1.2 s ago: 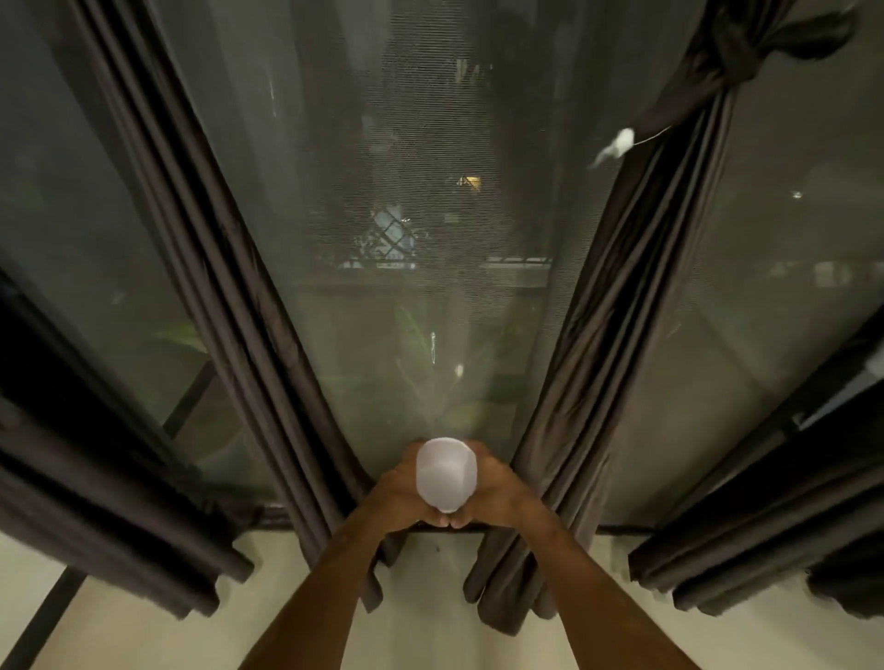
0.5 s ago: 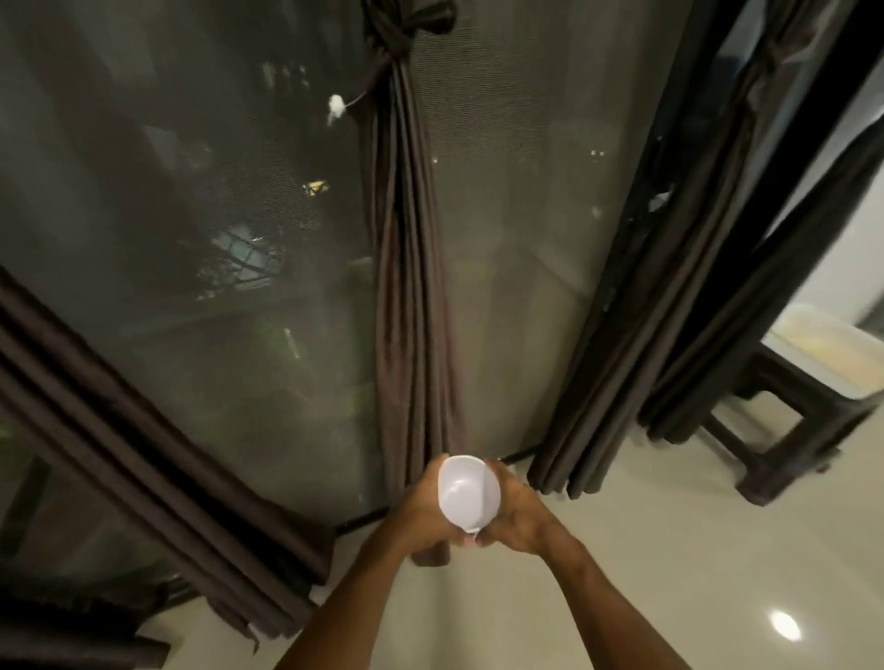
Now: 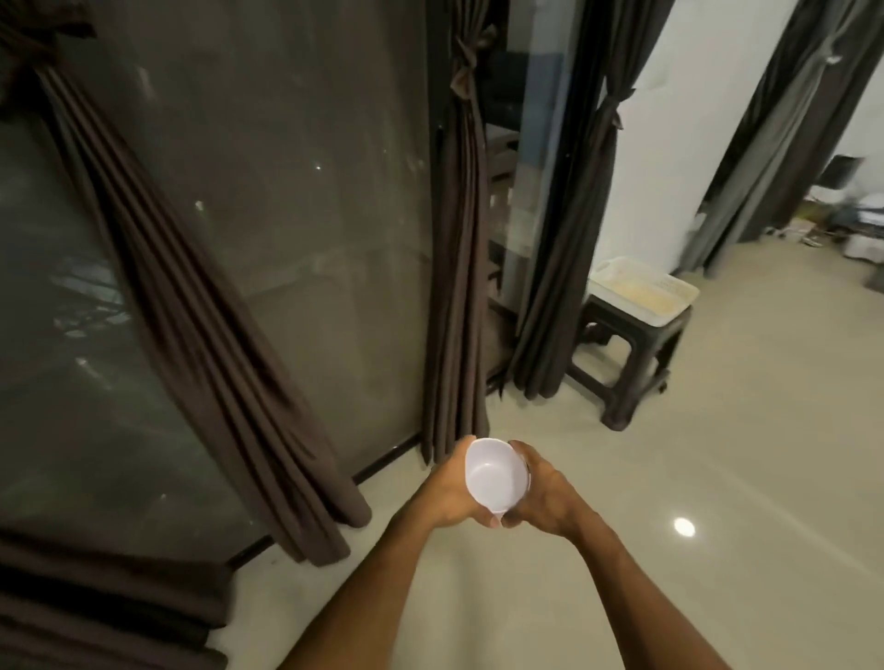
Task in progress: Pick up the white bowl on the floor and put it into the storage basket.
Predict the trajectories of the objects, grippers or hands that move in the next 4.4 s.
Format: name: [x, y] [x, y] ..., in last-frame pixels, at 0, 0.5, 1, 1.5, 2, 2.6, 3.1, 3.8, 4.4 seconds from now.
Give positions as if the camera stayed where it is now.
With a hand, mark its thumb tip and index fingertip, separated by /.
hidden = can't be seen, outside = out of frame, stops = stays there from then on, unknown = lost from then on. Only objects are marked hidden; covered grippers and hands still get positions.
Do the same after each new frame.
small white bowl: [496, 475] [625, 406] [700, 347] [757, 302] [746, 256] [722, 229] [710, 228] [670, 243] [637, 284]
left hand: [502, 526]/[488, 441] [623, 435]/[617, 379] [696, 373]/[695, 328] [764, 318]/[747, 285] [754, 270]/[735, 244] [738, 237]/[706, 220] [729, 233]/[694, 221] [681, 244]/[657, 242] [652, 288]/[626, 285]
right hand: [490, 517]/[494, 454] [620, 427]/[633, 387] [695, 369]/[712, 335] [760, 317]/[763, 292] [753, 267]/[749, 251] [733, 243]/[716, 228] [720, 239]/[699, 228] [683, 251]/[666, 241] [650, 290]/[634, 281]

